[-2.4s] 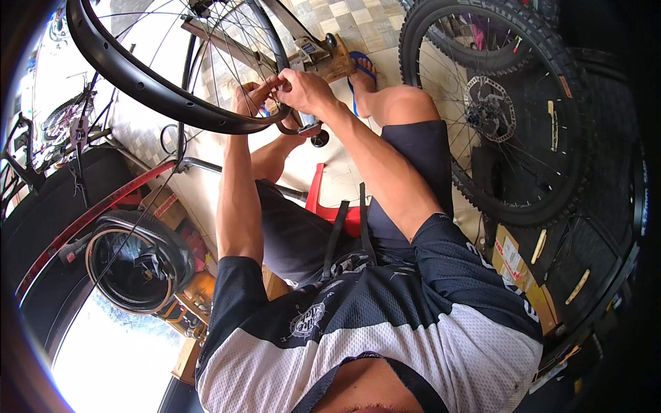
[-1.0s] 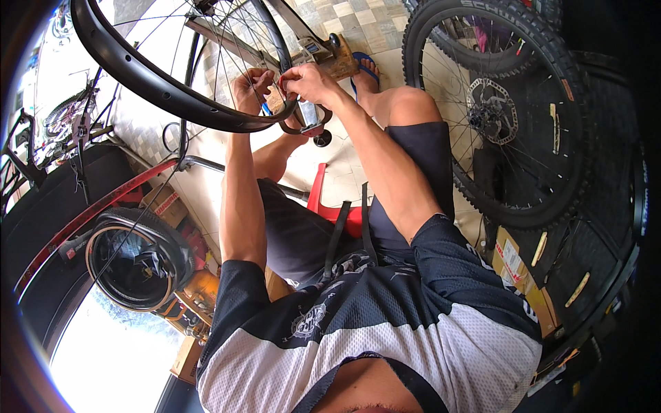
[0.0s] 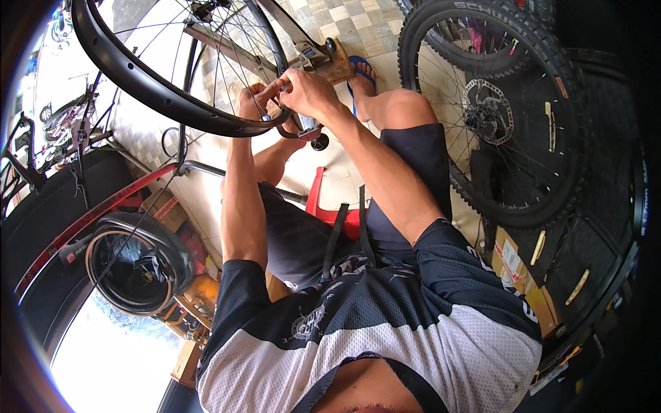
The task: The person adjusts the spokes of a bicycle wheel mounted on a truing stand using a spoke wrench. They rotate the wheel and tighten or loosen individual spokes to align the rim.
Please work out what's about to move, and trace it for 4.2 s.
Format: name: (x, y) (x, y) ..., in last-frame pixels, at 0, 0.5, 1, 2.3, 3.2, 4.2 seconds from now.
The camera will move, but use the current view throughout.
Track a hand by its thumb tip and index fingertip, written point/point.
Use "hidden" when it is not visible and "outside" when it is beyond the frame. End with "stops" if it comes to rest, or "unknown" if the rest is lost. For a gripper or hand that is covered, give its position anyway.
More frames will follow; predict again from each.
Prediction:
black tireless bicycle wheel: (186, 54) (184, 55) (185, 50) (192, 26) (200, 28) (194, 27)
red spoke wrench: (281, 88) (275, 93) (274, 94) (308, 62) stops
left hand: (278, 82)/(272, 97) (274, 73)/(267, 97) (265, 74)/(269, 83) (257, 86)/(262, 87) (190, 70)/(208, 69) (250, 87)/(250, 89)
right hand: (279, 96)/(285, 85) (277, 97)/(286, 87) (277, 100)/(277, 100) (298, 67)/(301, 64) (296, 68)/(294, 67) (298, 71)/(302, 65)

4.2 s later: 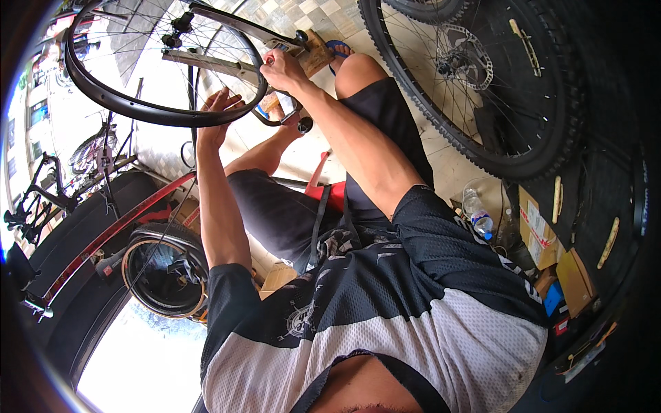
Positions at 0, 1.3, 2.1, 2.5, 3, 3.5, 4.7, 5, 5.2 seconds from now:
red spoke wrench: (270, 59) (267, 61) (269, 63) (269, 62) (268, 63) (267, 65) (264, 75) stops
left hand: (223, 90)/(227, 92) (64, 115)/(99, 72) (213, 87)/(242, 94) (223, 87)/(241, 91) (163, 99)/(198, 102) (97, 105)/(122, 87) (230, 90)/(243, 91) (234, 89)/(241, 91) (232, 87)/(235, 94)
right hand: (262, 66)/(268, 60) (262, 68)/(266, 63) (265, 68)/(266, 65) (266, 67)/(266, 64) (266, 69)/(265, 66) (264, 69)/(265, 67) (266, 75)/(266, 76) stops

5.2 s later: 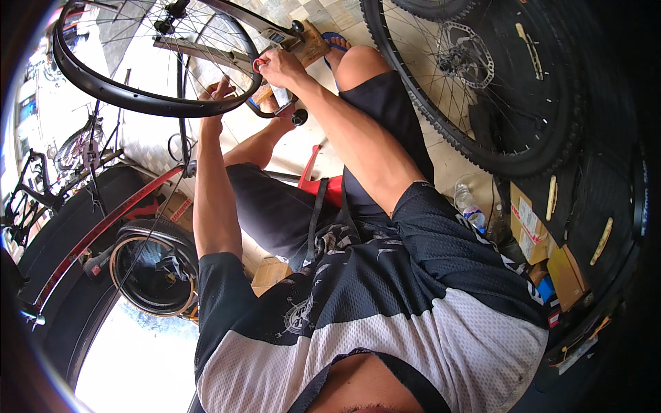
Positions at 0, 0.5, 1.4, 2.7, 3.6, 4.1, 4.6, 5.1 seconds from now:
left hand: (226, 77)/(227, 84) (196, 81)/(208, 78) (132, 78)/(139, 63) (152, 91)/(163, 77) (180, 83)/(194, 77) (181, 83)/(191, 77) (162, 85)/(165, 78) (132, 87)/(146, 75)

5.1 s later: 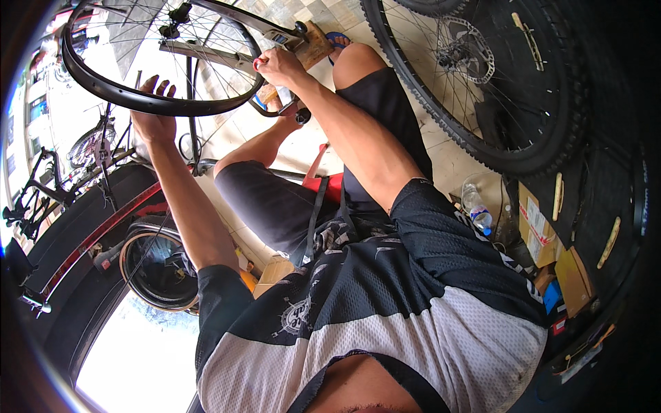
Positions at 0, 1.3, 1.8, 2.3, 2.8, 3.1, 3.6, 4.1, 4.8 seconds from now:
black tireless bicycle wheel: (164, 46) (163, 46) (164, 46) (164, 46) (163, 46) (163, 46) (164, 47) (165, 52) (166, 96)
left hand: (139, 89)/(152, 77) (85, 97)/(109, 67) (163, 94)/(193, 81) (130, 101)/(141, 84) (142, 91)/(133, 98) (205, 92)/(192, 97) (170, 96)/(150, 107) (220, 103)/(210, 104) (236, 171)/(224, 168)
right hand: (257, 64)/(262, 65) (257, 64)/(262, 65) (259, 65)/(263, 67) (259, 65)/(263, 65) (258, 66)/(263, 65) (257, 65)/(263, 66) (257, 66)/(262, 64) (261, 52)/(269, 56) (308, 93)/(316, 90)

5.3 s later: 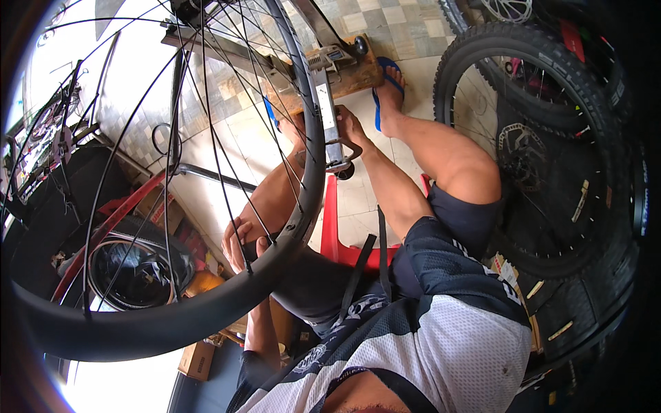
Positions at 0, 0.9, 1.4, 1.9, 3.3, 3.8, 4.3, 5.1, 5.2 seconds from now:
black tireless bicycle wheel: (170, 145) (170, 145) (170, 145) (171, 28) stops
left hand: (262, 238)/(245, 225) (264, 232)/(245, 221) (296, 205)/(260, 183) (294, 171)/(279, 164) (294, 178)/(275, 169) (212, 217)/(187, 186) (280, 187)/(237, 166) (230, 220)/(185, 190) (268, 197)/(220, 168)
right hand: (332, 112)/(327, 112) (344, 110)/(364, 98) (345, 46)/(355, 31) (352, 78)/(356, 62) (348, 76)/(350, 63) (345, 77)/(349, 63) stops

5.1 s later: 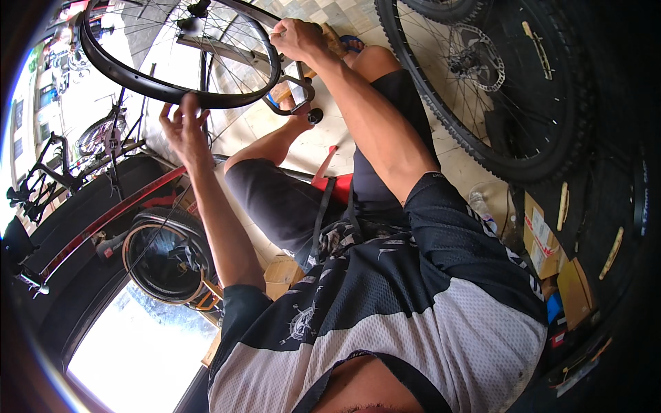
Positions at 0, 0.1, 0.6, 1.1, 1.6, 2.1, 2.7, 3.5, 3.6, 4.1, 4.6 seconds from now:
left hand: (192, 97)/(179, 98) (218, 95)/(201, 93) (201, 92)/(196, 89) (236, 96)/(219, 90) (186, 99)/(176, 98) (229, 98)/(221, 98) (169, 93)/(158, 93) (179, 95)/(170, 96) (192, 95)/(179, 97) (219, 95)/(209, 93) (246, 96)/(233, 97)

